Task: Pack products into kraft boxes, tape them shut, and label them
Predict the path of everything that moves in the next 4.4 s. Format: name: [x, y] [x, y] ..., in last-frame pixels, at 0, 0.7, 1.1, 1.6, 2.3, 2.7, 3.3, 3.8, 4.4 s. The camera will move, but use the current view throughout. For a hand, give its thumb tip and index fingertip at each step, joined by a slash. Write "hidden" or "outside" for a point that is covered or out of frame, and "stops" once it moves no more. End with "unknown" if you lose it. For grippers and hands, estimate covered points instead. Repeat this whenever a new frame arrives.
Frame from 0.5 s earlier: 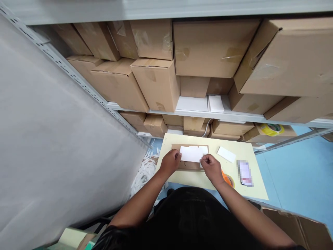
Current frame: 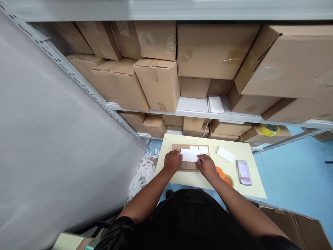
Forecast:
white shipping label: [190, 156] [189, 156] [188, 153] [189, 145] [267, 183] outside outside outside hidden
small taped kraft box: [190, 157] [190, 157] [188, 155] [188, 147] [255, 178] [320, 234] outside outside outside
left hand: [180, 155]/[179, 157] [176, 165]/[173, 157] [178, 163]/[171, 156] [173, 157]/[169, 145] [236, 185]/[235, 162] [313, 241]/[308, 211] outside outside outside/[299, 244]
right hand: [200, 160]/[197, 157] [212, 162]/[210, 158] [207, 160]/[205, 155] [209, 157]/[209, 150] [300, 230]/[295, 213] outside outside outside outside

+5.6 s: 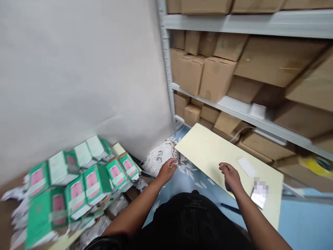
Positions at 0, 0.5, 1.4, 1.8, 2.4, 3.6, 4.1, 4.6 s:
green and white product box: [46, 215] [46, 215] [31, 228] [29, 228] [24, 220] [212, 154] [210, 146] [211, 143]
left hand: [177, 165]/[177, 161] [157, 178]/[155, 174] [56, 223]/[42, 224] [69, 222]/[39, 226] [45, 230]/[42, 216] [198, 169]/[197, 165] [209, 149]/[206, 145] [208, 147]/[207, 142]

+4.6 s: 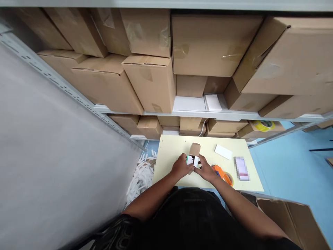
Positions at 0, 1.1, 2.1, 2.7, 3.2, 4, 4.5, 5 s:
green and white product box: [193, 162] [194, 162] [195, 177] stops
mint green bottle: hidden [196, 160] [196, 159] [204, 156] [204, 153] [208, 158] [209, 159] [206, 158]
left hand: [192, 164]/[187, 160] [199, 166]/[192, 159] unknown
right hand: [193, 168]/[195, 154] [198, 169]/[195, 156] [203, 167]/[197, 157] [211, 169]/[204, 157] [211, 165]/[205, 157] [216, 161]/[201, 162] [217, 161]/[202, 161] [224, 151]/[221, 142]

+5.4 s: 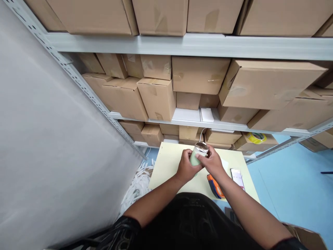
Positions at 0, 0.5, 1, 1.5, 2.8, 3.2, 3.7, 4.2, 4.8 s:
mint green bottle: [198, 154] [196, 156] [189, 166] [188, 168] hidden hidden hidden hidden hidden
left hand: [202, 164]/[193, 153] [184, 165]/[181, 162] [182, 166]/[182, 168] [181, 167]/[182, 169] [186, 174]/[188, 169] [185, 171]/[188, 168] [185, 169]/[188, 168] [186, 173]/[187, 174] [186, 174]/[188, 175]
right hand: [196, 154]/[200, 145] [198, 153]/[202, 145] [190, 171]/[190, 161] [191, 171]/[191, 160] [193, 173]/[192, 168] [193, 171]/[191, 167] [193, 171]/[191, 167] [193, 173]/[190, 171] [192, 173]/[191, 173]

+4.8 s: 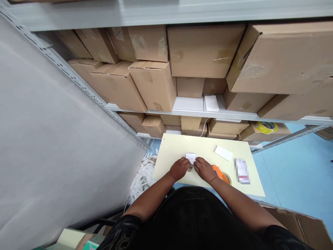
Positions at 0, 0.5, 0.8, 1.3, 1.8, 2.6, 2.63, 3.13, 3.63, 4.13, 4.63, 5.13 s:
green and white product box: [190, 161] [190, 161] [190, 162] [187, 157] [171, 139] [171, 137] [171, 137] [171, 137] [171, 137] hidden hidden hidden
left hand: [189, 166]/[190, 167] [183, 167]/[180, 155] [187, 171]/[186, 160] [186, 167]/[183, 156] [170, 148]/[168, 139] [164, 156]/[161, 151] [164, 158]/[161, 153] [168, 193]/[165, 187] outside outside unknown
right hand: [195, 165]/[193, 165] [200, 167]/[199, 158] [197, 171]/[194, 161] [191, 168]/[188, 158] [174, 149]/[173, 142] [179, 155]/[179, 150] [180, 157]/[180, 152] [183, 175]/[181, 173] [153, 232]/[153, 222] outside unknown

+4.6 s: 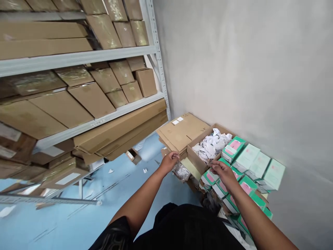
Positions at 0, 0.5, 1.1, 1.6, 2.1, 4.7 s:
foldable kraft carton with white stickers: [182, 131] [182, 131] [180, 134] [175, 118] [194, 114] hidden
left hand: [179, 158]/[179, 155] [165, 136]/[165, 132] [165, 128]/[167, 127] [153, 112]/[159, 113] [157, 101]/[166, 100] unknown
right hand: [212, 165]/[211, 163] [185, 135]/[186, 135] [185, 135]/[189, 135] [196, 114]/[204, 109] [226, 121]/[234, 125] unknown

